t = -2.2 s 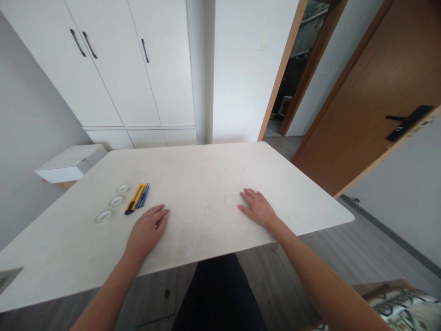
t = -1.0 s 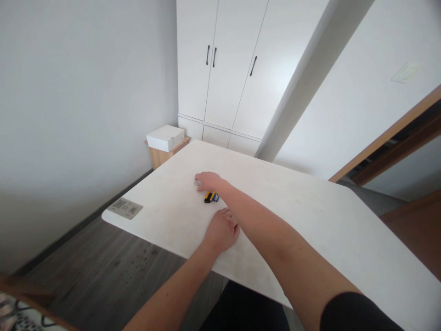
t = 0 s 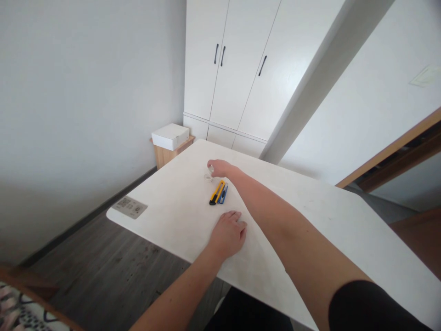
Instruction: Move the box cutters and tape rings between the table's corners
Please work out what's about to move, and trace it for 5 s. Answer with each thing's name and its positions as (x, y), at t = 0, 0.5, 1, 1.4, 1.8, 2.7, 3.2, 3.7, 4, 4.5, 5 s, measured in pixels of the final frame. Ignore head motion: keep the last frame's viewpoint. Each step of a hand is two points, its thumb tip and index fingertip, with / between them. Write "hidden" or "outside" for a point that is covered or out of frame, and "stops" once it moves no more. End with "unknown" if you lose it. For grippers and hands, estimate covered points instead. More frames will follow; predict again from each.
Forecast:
stack of clear tape rings: (211, 170) (206, 174) (208, 177) (273, 207) (286, 236) (292, 238) (284, 236) (373, 255) (374, 257) (381, 261) (381, 261)
right hand: (213, 176)/(208, 168) (210, 181)/(203, 173) (211, 181)/(205, 175) (273, 213)/(267, 203) (289, 247)/(281, 232) (301, 258)/(295, 230) (290, 247)/(280, 233) (377, 266)/(363, 249) (376, 271)/(369, 251) (266, 209)/(262, 211) (212, 195)/(210, 193)

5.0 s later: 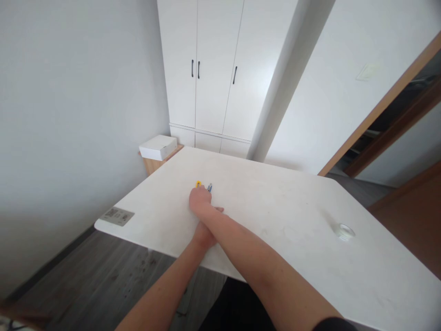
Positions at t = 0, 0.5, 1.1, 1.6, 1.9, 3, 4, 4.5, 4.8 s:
yellow box cutter: (198, 186) (210, 195) (349, 250) (358, 254) stops
blue box cutter: (209, 188) (209, 188) (209, 188) (209, 188) (209, 192) (363, 269) (374, 274) stops
right hand: (196, 195)/(195, 195) (223, 200)/(218, 198) (367, 259)/(348, 247) (282, 215)/(277, 215) (205, 193)/(210, 194) (360, 268)/(348, 254) (266, 236)/(268, 220) unknown

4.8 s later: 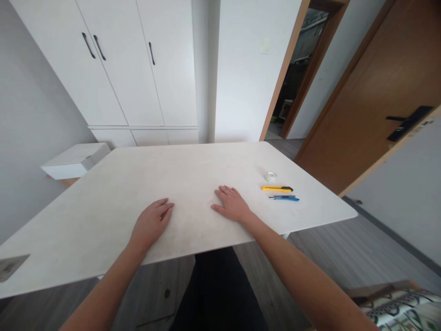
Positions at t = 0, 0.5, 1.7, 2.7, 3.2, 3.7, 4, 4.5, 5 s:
stack of clear tape rings: (271, 176) (271, 176) (271, 176) (271, 176) (271, 176) (271, 176) (267, 178) (165, 181) (136, 186)
yellow box cutter: (277, 188) (277, 188) (277, 188) (277, 188) (269, 188) (282, 174) (269, 173) (161, 174) (127, 181)
blue box cutter: (284, 198) (284, 198) (284, 198) (282, 198) (274, 190) (281, 176) (271, 172) (163, 173) (129, 180)

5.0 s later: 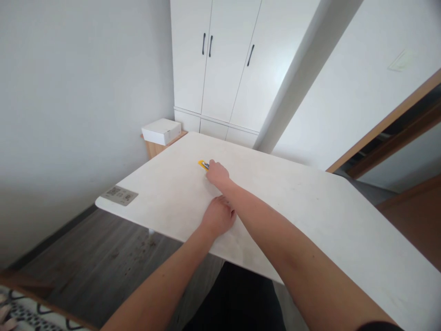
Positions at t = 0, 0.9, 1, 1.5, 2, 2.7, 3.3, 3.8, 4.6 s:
yellow box cutter: (204, 165) (203, 156) (201, 160) (189, 179) stops
blue box cutter: (207, 165) (204, 159) (201, 162) (181, 180) stops
right hand: (210, 172)/(209, 167) (202, 166)/(205, 163) unknown

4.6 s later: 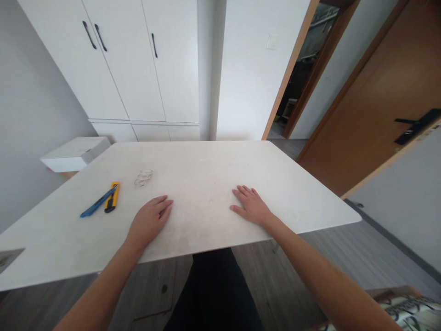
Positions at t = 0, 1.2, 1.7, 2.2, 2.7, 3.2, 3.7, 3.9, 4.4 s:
right hand: (231, 207)/(232, 190) (231, 207)/(232, 190) (230, 207)/(232, 190) (231, 204)/(233, 190) (162, 174)/(148, 167) (148, 171)/(139, 167) (146, 180)/(137, 176) (140, 182)/(132, 177) (143, 185)/(133, 182)

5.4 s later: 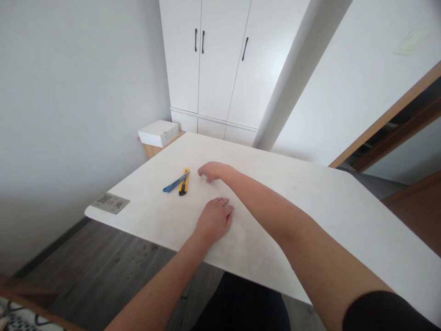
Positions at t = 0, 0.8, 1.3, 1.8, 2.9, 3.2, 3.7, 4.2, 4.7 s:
stack of clear tape rings: (205, 177) (223, 179) (266, 222) (266, 222) (267, 224) (265, 223) (265, 224) (265, 223) (353, 216)
right hand: (209, 181)/(200, 177) (224, 186)/(219, 177) (269, 230)/(260, 217) (271, 231)/(260, 218) (270, 234)/(259, 217) (269, 229)/(260, 219) (268, 233)/(260, 220) (269, 232)/(260, 220) (353, 222)/(345, 213)

